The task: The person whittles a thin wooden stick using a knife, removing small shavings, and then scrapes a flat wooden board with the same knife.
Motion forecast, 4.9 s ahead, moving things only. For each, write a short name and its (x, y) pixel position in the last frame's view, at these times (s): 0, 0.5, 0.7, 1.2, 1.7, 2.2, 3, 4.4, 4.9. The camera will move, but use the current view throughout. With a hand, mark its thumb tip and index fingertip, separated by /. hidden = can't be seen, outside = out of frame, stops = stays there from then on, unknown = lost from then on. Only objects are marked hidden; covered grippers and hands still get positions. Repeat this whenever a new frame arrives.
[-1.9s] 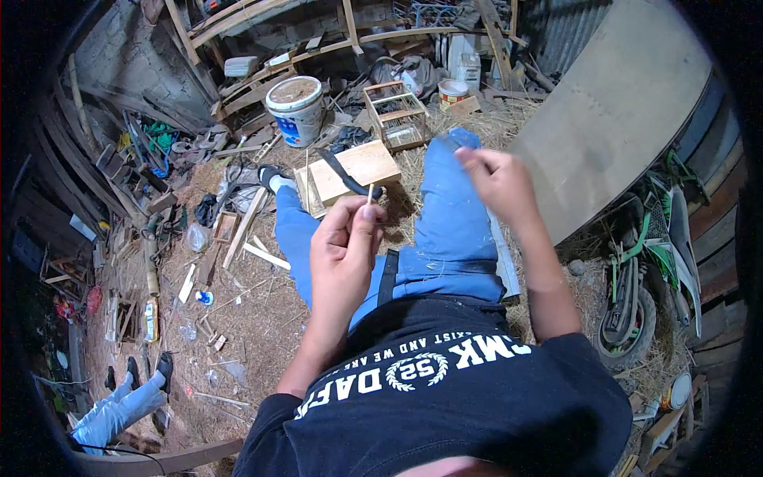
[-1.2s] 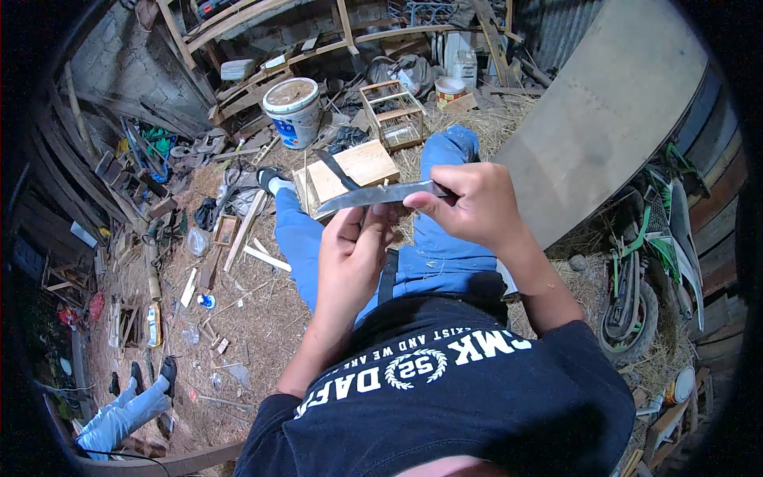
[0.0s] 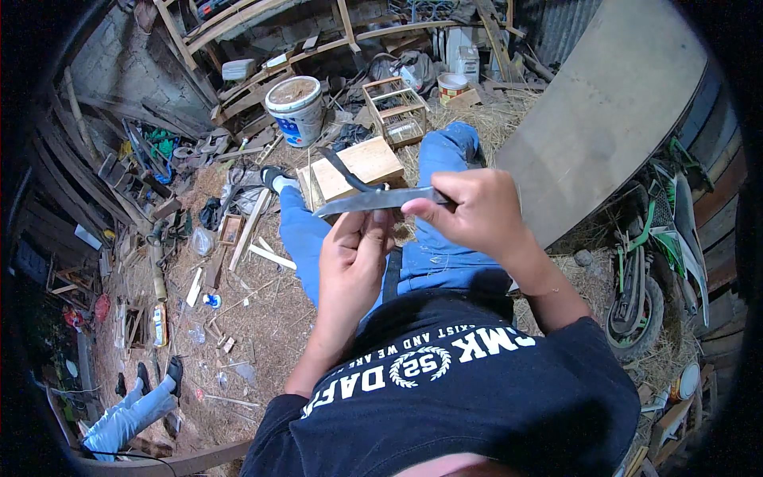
black-handled knife: (391, 198) (456, 143) (439, 147) (403, 142) (448, 135) (443, 135) (407, 118) stops
thin wooden stick: (386, 188) (383, 196) (395, 195) (405, 202) (381, 196) (367, 105) (376, 110) (390, 106) (391, 108)
left hand: (382, 214)/(393, 211) (377, 202)/(385, 209) (389, 201)/(391, 207) (403, 209)/(402, 212) (360, 208)/(361, 200) (307, 164)/(293, 152) (345, 200)/(355, 200) (378, 183)/(377, 181) (378, 184)/(377, 182)
right hand: (402, 215)/(452, 208) (457, 152)/(472, 180) (440, 159)/(447, 189) (407, 188)/(405, 187) (450, 176)/(453, 178) (431, 156)/(433, 167) (388, 128)/(384, 129) (402, 123)/(409, 129) (405, 126)/(410, 131)

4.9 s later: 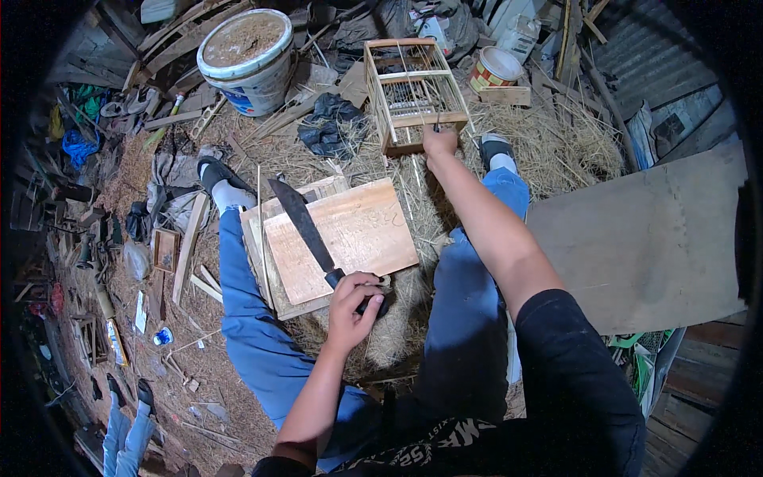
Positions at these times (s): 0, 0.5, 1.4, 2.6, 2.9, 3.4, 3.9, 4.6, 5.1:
black-handled knife: (436, 114) (439, 114) (447, 117) (472, 347) (456, 394) (441, 466) outside outside outside
thin wooden stick: (411, 91) (415, 91) (420, 93) (264, 297) (248, 390) outside outside outside outside
left hand: (380, 297)/(379, 293) (381, 297)/(380, 293) (382, 292)/(382, 290) (310, 389)/(304, 360) (317, 423)/(308, 390) outside outside outside outside
right hand: (427, 127)/(432, 137) (426, 126)/(434, 135) (431, 127)/(433, 140) (443, 379)/(443, 379) (429, 421)/(431, 415) (420, 476)/(419, 466) outside outside outside

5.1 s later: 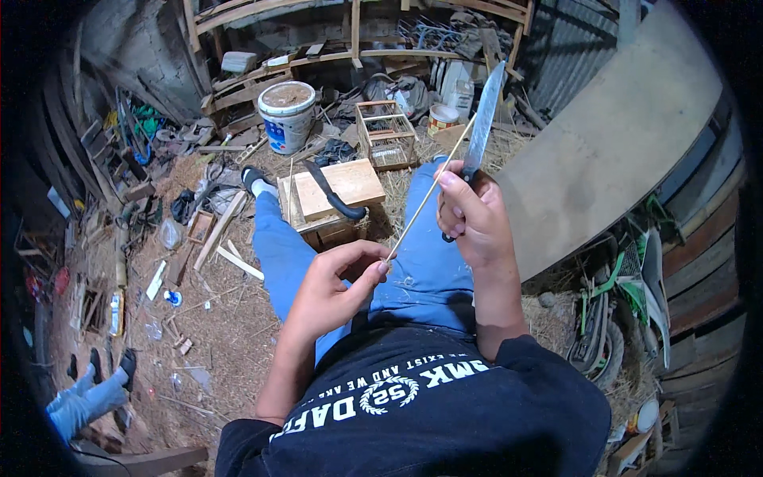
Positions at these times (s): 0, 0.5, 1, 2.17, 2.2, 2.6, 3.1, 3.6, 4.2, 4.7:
black-handled knife: (477, 145) (468, 140) (497, 177) (452, 203) (452, 203) (452, 204) (448, 205) (453, 204) (460, 195) (457, 203)
thin wooden stick: (432, 188) (423, 184) (449, 209) (461, 191) (461, 191) (463, 191) (461, 195) (426, 227) (423, 228) (460, 203)
left hand: (384, 266)/(389, 257) (378, 256)/(387, 261) (401, 256)/(409, 266) (428, 222)/(420, 227) (428, 222)/(420, 227) (435, 224)/(425, 226) (431, 226)/(420, 228) (388, 260)/(375, 260) (384, 262)/(375, 265) (427, 233)/(422, 235)
right hand: (443, 175)/(441, 177) (434, 171)/(434, 174) (471, 199)/(468, 204) (465, 213)/(478, 227) (465, 213)/(478, 227) (465, 213)/(481, 229) (461, 216)/(477, 230) (464, 215)/(479, 233) (470, 209)/(472, 224) (469, 212)/(485, 232)

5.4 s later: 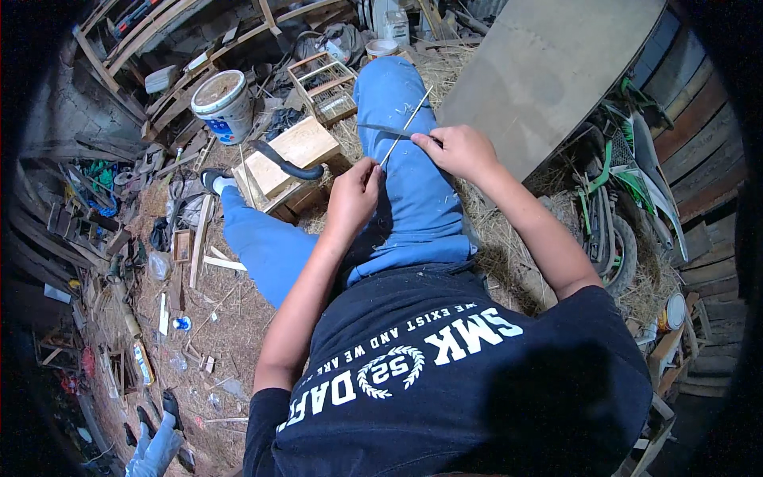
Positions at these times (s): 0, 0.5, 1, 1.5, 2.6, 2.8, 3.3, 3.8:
thin wooden stick: (405, 128) (367, 171) (398, 128) (389, 151) (380, 163) (386, 153) (404, 128) (360, 181)
left hand: (378, 169)/(375, 173) (332, 216)/(331, 218) (370, 170)/(365, 174) (355, 196)/(352, 201) (348, 212)/(344, 210) (360, 201)/(354, 205) (379, 165)/(375, 168) (333, 222)/(331, 222)

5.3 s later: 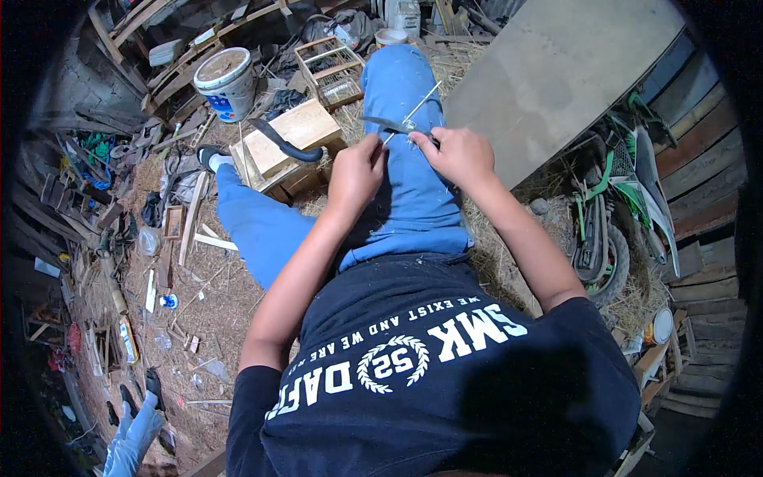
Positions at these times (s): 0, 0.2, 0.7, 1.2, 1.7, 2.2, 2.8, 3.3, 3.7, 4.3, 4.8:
black-handled knife: (399, 128) (402, 131) (403, 122) (403, 124) (414, 118) (416, 123) (417, 118) (423, 123) (430, 117) (419, 127) (418, 126)
thin wooden stick: (410, 114) (372, 160) (351, 164) (412, 113) (353, 163) (423, 113) (397, 133) (426, 123) (385, 150) (417, 125) (432, 109)
left hand: (380, 151)/(373, 149) (346, 192)/(340, 191) (321, 204)/(315, 206) (384, 147)/(374, 148) (324, 202)/(320, 204) (392, 148)/(387, 146) (364, 169)/(362, 169) (393, 153)/(389, 155) (354, 181)/(354, 192) (388, 157)/(386, 157) (405, 141)/(399, 140)
right hand: (414, 138)/(441, 149) (415, 138)/(441, 150) (415, 134)/(438, 148) (416, 135)/(442, 149) (428, 131)/(448, 147) (430, 135)/(453, 150) (432, 132)/(451, 149) (439, 135)/(462, 150) (445, 132)/(462, 149) (436, 134)/(462, 147) (433, 136)/(460, 146)

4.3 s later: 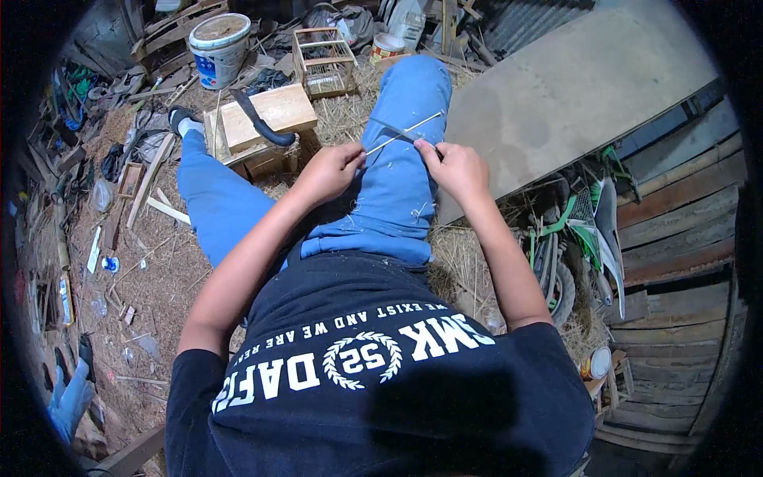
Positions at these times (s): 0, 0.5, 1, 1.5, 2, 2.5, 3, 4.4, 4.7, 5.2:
thin wooden stick: (403, 132) (421, 121) (364, 153) (411, 128) (376, 151) (410, 141) (387, 142) (418, 119) (389, 140) (360, 149)
left hand: (366, 157)/(364, 157) (387, 145)/(381, 143) (333, 173)/(325, 178) (373, 151)/(368, 153) (339, 173)/(336, 172) (364, 166)/(361, 162) (341, 169)/(341, 161) (380, 141)/(373, 141) (347, 168)/(339, 167) (323, 175)/(314, 174)

